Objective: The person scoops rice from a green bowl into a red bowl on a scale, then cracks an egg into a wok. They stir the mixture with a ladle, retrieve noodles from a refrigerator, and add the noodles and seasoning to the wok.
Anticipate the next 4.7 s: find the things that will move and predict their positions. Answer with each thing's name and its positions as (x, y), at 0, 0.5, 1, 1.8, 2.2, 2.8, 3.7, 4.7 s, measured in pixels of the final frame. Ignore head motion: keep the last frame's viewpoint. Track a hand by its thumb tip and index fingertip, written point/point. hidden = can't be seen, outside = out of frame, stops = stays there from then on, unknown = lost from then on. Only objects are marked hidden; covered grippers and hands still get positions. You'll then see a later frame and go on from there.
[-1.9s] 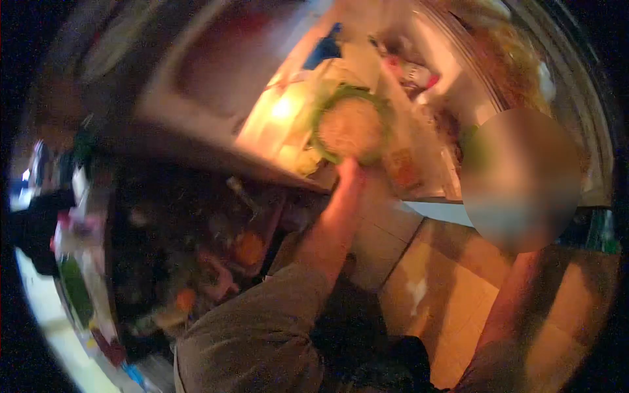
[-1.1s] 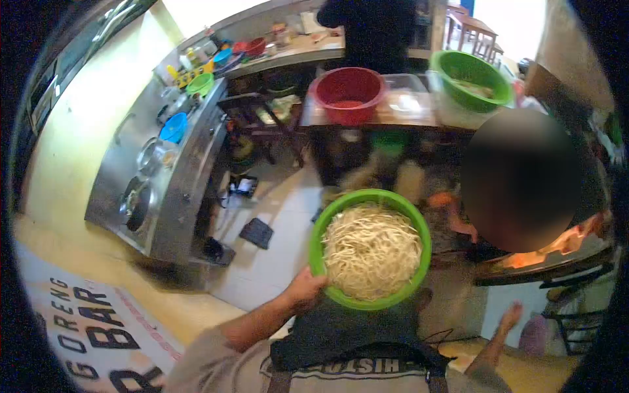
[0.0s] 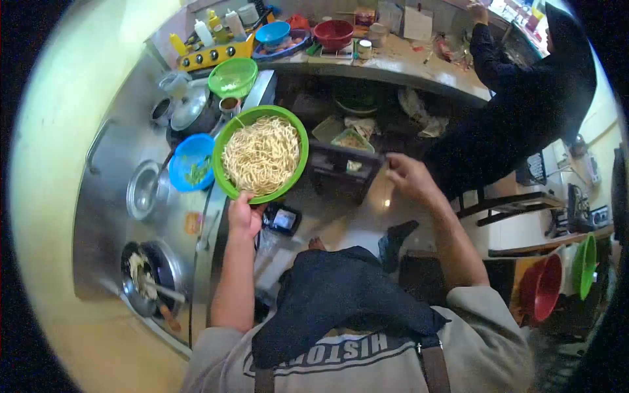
green basket of noodles: (260, 154) (297, 95) (302, 104) (314, 111) stops
dark wooden chair: (344, 169) (325, 168) stops
handful of noodles: hidden hidden hidden hidden (316, 99) (323, 71) (331, 41) (331, 41)
left hand: (250, 194)/(251, 183) (291, 115)/(288, 110) (296, 121)/(293, 118) (303, 129)/(298, 122) (306, 125)/(302, 120) stops
right hand: (383, 176)/(388, 160) (334, 51)/(334, 40) (332, 43)/(333, 36) (315, 115)/(312, 106) (313, 84)/(313, 78) (312, 56)/(314, 53) (323, 35)/(323, 31) (332, 74)/(333, 73)

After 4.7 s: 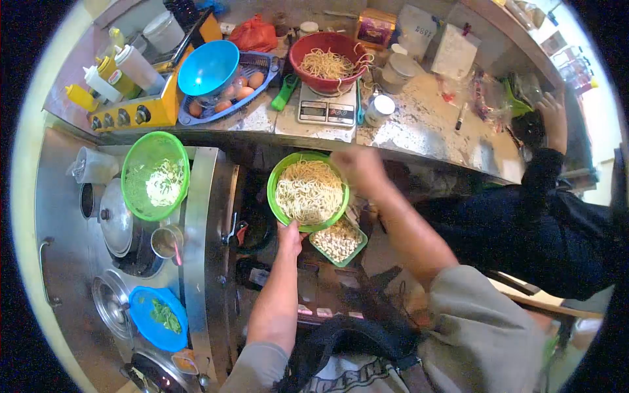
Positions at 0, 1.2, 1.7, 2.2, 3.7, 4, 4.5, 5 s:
right hand: (342, 158)/(342, 153) (389, 71)/(387, 70) (454, 65)/(461, 58) (447, 66)/(457, 60) (444, 65)/(448, 62) (388, 48)/(393, 36) (355, 55)/(368, 48) (350, 41)/(355, 37)

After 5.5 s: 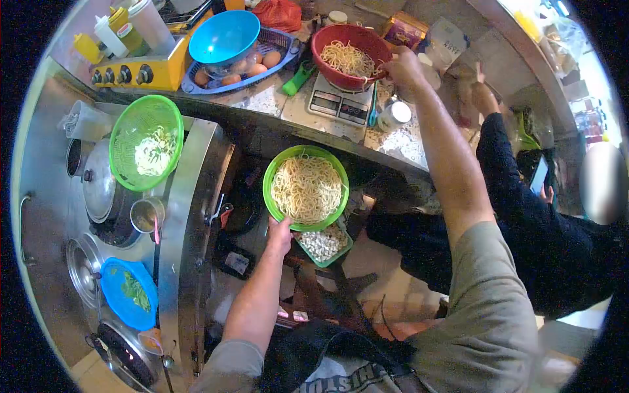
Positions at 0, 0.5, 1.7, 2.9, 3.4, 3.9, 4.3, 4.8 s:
handful of noodles: hidden hidden (308, 194) (375, 21) (348, 58) stops
left hand: (292, 218)/(284, 205) (293, 218)/(284, 202) (291, 221)/(283, 208) (294, 206)/(286, 194) (295, 210)/(286, 195) (297, 210)/(289, 196) stops
right hand: (379, 62)/(389, 49) (367, 76)/(371, 71) (314, 194)/(315, 181) outside (382, 66)/(387, 67) (371, 85)/(373, 91) (358, 117)/(360, 102) (352, 145)/(352, 142)

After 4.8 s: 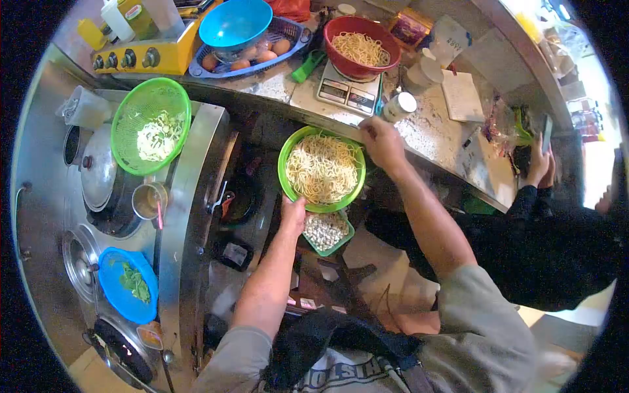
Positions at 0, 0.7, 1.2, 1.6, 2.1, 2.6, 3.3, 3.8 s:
right hand: (362, 132)/(361, 129) (360, 48)/(361, 40) outside outside (330, 172)/(327, 162) (370, 47)/(371, 36) (392, 11)/(398, 13) (446, 65)/(440, 63)

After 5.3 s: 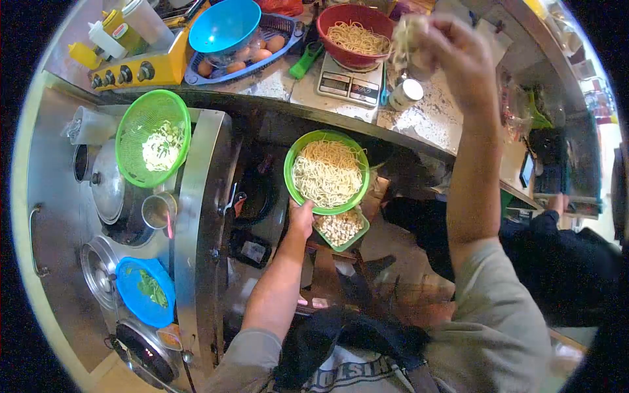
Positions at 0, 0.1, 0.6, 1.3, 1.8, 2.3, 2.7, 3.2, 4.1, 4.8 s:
green basket of noodles: (327, 172) (328, 171) (327, 179) (331, 176) (323, 169) (319, 171) (314, 174) (294, 139) hidden outside
left hand: (314, 202)/(306, 187) (314, 202)/(306, 187) (311, 208)/(304, 193) (312, 206)/(301, 191) (307, 200)/(296, 184) (303, 201)/(294, 185) (296, 201)/(290, 189) (279, 219)/(262, 199) (293, 293)/(286, 285) outside
right hand: (418, 30)/(411, 28) (387, 86)/(382, 85) (357, 192)/(360, 186) (363, 40)/(364, 36) outside (340, 159)/(335, 148) (345, 188)/(348, 184) (310, 154)/(312, 147) (306, 138)/(305, 140) outside/(160, 385)

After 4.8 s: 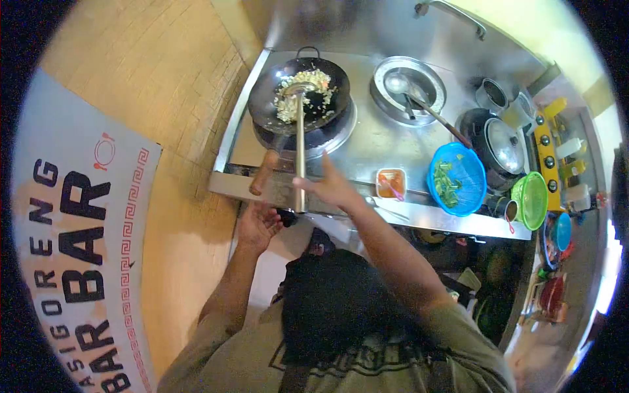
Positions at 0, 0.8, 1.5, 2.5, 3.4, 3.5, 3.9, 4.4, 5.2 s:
long metal ladle: (300, 144) (321, 117) (283, 146) (301, 116) (281, 130) (286, 126) (283, 131) (281, 131) (289, 126)
left hand: (261, 206)/(269, 207) (268, 172)/(278, 174) (288, 169)/(286, 174) (281, 169)/(280, 172) (291, 171)/(290, 173) stops
right hand: (308, 185)/(335, 153) (356, 156)/(354, 133) (319, 179)/(321, 163) (321, 145)/(325, 146) (308, 151)/(311, 161) (308, 151)/(312, 158) (307, 150)/(309, 161) (303, 149)/(308, 159) (317, 164)/(320, 142)

